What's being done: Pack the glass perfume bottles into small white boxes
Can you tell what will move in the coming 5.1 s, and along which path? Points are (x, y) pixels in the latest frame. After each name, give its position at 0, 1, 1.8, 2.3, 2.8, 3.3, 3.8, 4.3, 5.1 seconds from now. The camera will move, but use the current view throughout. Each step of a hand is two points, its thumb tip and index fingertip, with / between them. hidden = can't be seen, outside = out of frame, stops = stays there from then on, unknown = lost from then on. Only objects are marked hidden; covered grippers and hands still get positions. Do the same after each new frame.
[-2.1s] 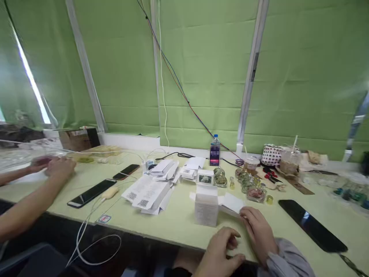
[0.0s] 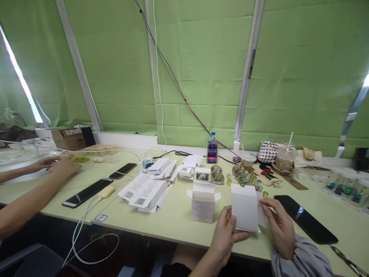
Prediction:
white cardboard insert: (245, 208) (247, 209) (253, 215) (248, 216) (248, 218) (247, 216) (247, 218) (249, 219) (208, 184)
left hand: (236, 212)/(236, 209) (238, 215)/(238, 210) (242, 222)/(240, 211) (237, 225)/(234, 199) (234, 216)/(240, 206) (232, 219)/(243, 203) (233, 218)/(238, 199) (235, 231)/(240, 214) (193, 201)/(195, 192)
right hand: (265, 207)/(260, 204) (265, 212)/(260, 194) (267, 216)/(262, 207) (255, 213)/(249, 208) (257, 212)/(248, 208) (256, 212)/(250, 214) (256, 213)/(249, 210) (257, 215)/(252, 210) (223, 179)/(220, 180)

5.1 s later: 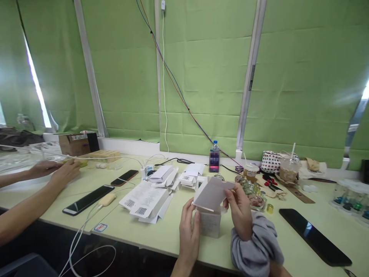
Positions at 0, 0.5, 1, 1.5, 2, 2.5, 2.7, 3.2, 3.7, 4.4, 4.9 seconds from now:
white cardboard insert: (212, 195) (209, 204) (211, 209) (211, 211) (212, 211) (212, 215) (212, 215) (213, 215) (212, 220) (212, 217) (211, 213)
small white box with flower print: (209, 222) (211, 222) (211, 222) (212, 222) (212, 223) (213, 228) (212, 227) (212, 227) (212, 230) (212, 228) (211, 225)
left hand: (196, 212)/(199, 202) (205, 215)/(197, 197) (202, 216)/(204, 204) (204, 217)/(206, 204) (203, 216)/(204, 203) (205, 222)/(205, 211) (205, 228)/(203, 210) (205, 225)/(202, 205) (202, 223)/(205, 208) (207, 216)/(203, 211) (205, 216)/(201, 203)
right hand: (228, 189)/(224, 190) (217, 199)/(219, 207) (222, 209)/(217, 202) (231, 221)/(219, 212) (229, 219)/(222, 204) (229, 226)/(221, 212) (229, 227)/(222, 212) (230, 227)/(225, 209) (232, 231)/(218, 225) (234, 229)/(218, 222) (243, 216)/(240, 203)

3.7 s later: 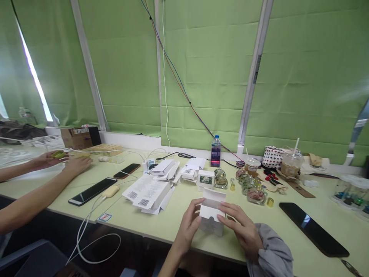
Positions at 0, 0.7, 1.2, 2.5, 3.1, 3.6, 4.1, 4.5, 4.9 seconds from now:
small white box with flower print: (212, 222) (212, 219) (211, 216) (212, 215) (209, 210) stops
left hand: (203, 215)/(205, 200) (207, 208)/(204, 203) (206, 208)/(201, 196) (208, 227)/(203, 195) (205, 221)/(206, 204) (205, 222)/(206, 205) (202, 219)/(199, 210) (201, 220)/(200, 206) (201, 219)/(192, 197)
right hand: (232, 222)/(218, 217) (233, 220)/(218, 214) (243, 209)/(240, 197) unknown

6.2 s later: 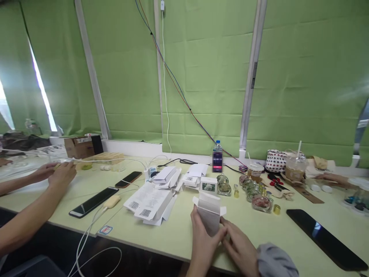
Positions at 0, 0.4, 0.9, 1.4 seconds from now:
small white box with flower print: (209, 217) (197, 217) (201, 218) (201, 213)
left hand: (219, 223)/(197, 203) (187, 202)/(209, 200) (188, 205)/(207, 201) (210, 216)/(187, 197)
right hand: (225, 237)/(216, 216) (229, 251)/(220, 244) (227, 254)/(214, 244) (234, 236)/(245, 212)

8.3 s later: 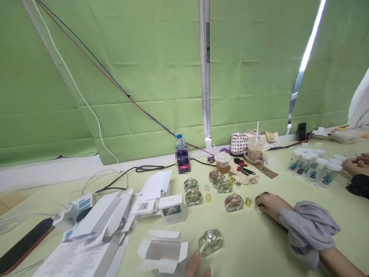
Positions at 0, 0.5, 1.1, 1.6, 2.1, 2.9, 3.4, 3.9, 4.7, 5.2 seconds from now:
small white box with flower print: (163, 259) (163, 259) outside (164, 265) outside outside (161, 266) outside outside outside
round glass perfume bottle: (210, 242) (215, 239) (214, 252) (214, 252) (214, 252) (216, 261) (215, 273) (215, 273) (215, 273) (218, 262)
small silver spray nozzle: hidden hidden (249, 262) (249, 262) (243, 258) hidden hidden hidden (215, 270) (210, 269)
right hand: (264, 208)/(258, 213) (246, 240)/(242, 246) (241, 242)/(235, 226) (252, 237)/(240, 224) (238, 236)/(239, 240) (237, 241)/(240, 244) (238, 256)/(250, 260) unknown

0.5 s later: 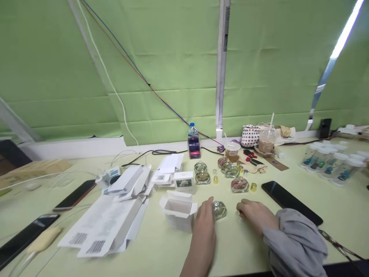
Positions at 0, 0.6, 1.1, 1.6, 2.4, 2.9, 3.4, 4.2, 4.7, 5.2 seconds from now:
small white box with flower print: (179, 214) (175, 239) (175, 220) (172, 226) (172, 226) (173, 216) (166, 232) (162, 229) (163, 225) (163, 225)
round glass perfume bottle: (217, 210) (216, 217) (216, 217) (216, 217) (218, 221) (216, 227) (216, 227) (216, 227) (219, 221) (219, 220)
small silver spray nozzle: hidden (245, 225) (245, 225) (240, 222) hidden hidden hidden (216, 218) (213, 218) (212, 216)
left hand: (206, 222)/(214, 198) (188, 245)/(161, 240) (185, 224)/(153, 207) (180, 239)/(144, 247) (212, 228)/(212, 209) (181, 221)/(152, 203) (135, 237)/(171, 207) (172, 235)/(128, 254) (216, 224)/(213, 201) (214, 227)/(213, 202)
right hand: (246, 212)/(241, 217) (240, 211)/(237, 200) (251, 210)/(242, 200) (239, 208)/(239, 212) (237, 213)/(239, 216) (237, 221)/(246, 225) unknown

